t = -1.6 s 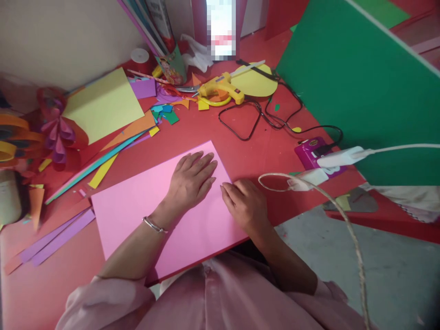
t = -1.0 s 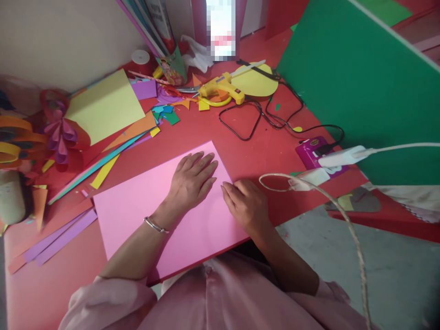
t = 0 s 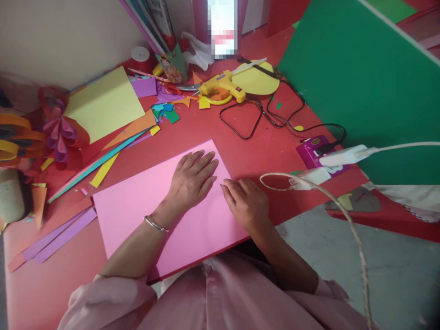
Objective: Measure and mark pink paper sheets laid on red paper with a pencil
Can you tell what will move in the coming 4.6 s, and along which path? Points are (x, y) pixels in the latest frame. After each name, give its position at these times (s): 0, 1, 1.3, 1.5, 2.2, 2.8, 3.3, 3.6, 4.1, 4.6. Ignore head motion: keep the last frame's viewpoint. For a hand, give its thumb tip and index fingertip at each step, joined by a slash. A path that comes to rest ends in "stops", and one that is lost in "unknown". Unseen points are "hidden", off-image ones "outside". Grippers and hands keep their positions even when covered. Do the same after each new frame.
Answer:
pink patterned pencil: (148, 75) (148, 75) (148, 75) (148, 75) (148, 75) (136, 57) (123, 36) (112, 19) (239, 123) (233, 126)
left hand: (214, 177)/(218, 163) (215, 177)/(219, 163) (215, 177)/(219, 163) (214, 177)/(220, 164) (216, 175)/(218, 168) (214, 178)/(209, 182) (221, 181)/(215, 170) (221, 182)/(217, 163) (221, 181)/(217, 162) (224, 184)/(218, 162)
right hand: (224, 186)/(224, 184) (225, 185)/(225, 189) (223, 189)/(223, 186) (211, 189)/(201, 178) (161, 135)/(156, 133) unknown

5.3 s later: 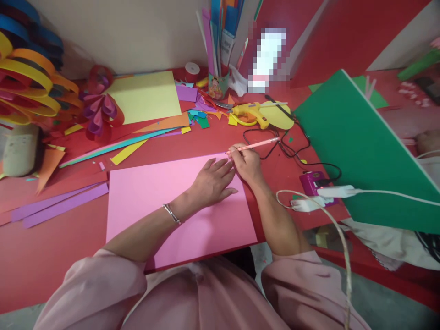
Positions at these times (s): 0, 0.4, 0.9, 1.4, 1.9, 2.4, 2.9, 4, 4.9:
pink patterned pencil: (254, 145) (253, 145) (253, 146) (253, 146) (254, 145) (247, 158) (246, 158) (242, 162) (241, 164)
right hand: (232, 148)/(229, 152) (233, 148)/(229, 154) (232, 149)/(229, 153) (232, 149)/(230, 154) (232, 149)/(230, 154) (239, 142)/(234, 142) (236, 144)/(232, 144) (229, 160)/(229, 151) (227, 160)/(228, 152)

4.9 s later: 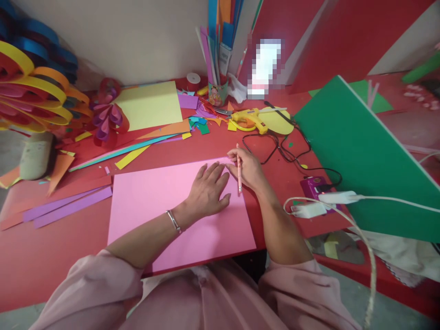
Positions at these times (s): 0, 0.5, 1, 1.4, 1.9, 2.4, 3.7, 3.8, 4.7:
pink patterned pencil: (239, 169) (239, 169) (240, 169) (242, 180) (244, 187) stops
right hand: (226, 165)/(227, 157) (228, 166)/(228, 157) (229, 169)/(229, 160) (233, 177)/(234, 174) (226, 180)/(234, 180) stops

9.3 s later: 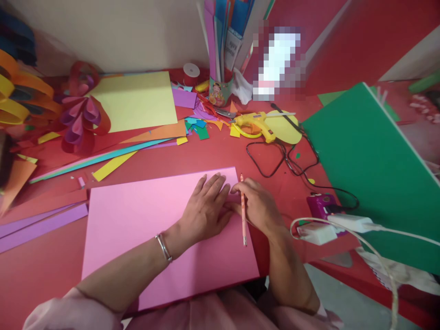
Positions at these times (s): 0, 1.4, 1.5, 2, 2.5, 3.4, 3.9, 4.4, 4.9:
pink patterned pencil: (243, 210) (251, 176) (252, 174) (247, 171) stops
right hand: (232, 200)/(232, 194) (224, 164)/(224, 171) stops

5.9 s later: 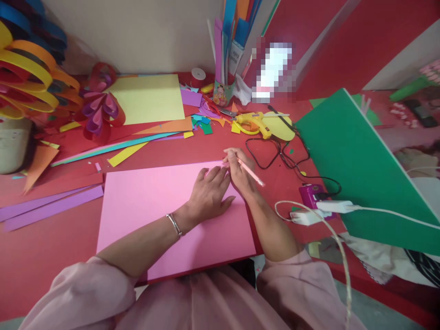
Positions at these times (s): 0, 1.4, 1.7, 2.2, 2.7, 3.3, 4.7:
left hand: (231, 196)/(232, 176) (220, 192)/(221, 182) (221, 193)/(222, 183) (220, 193)/(221, 180) stops

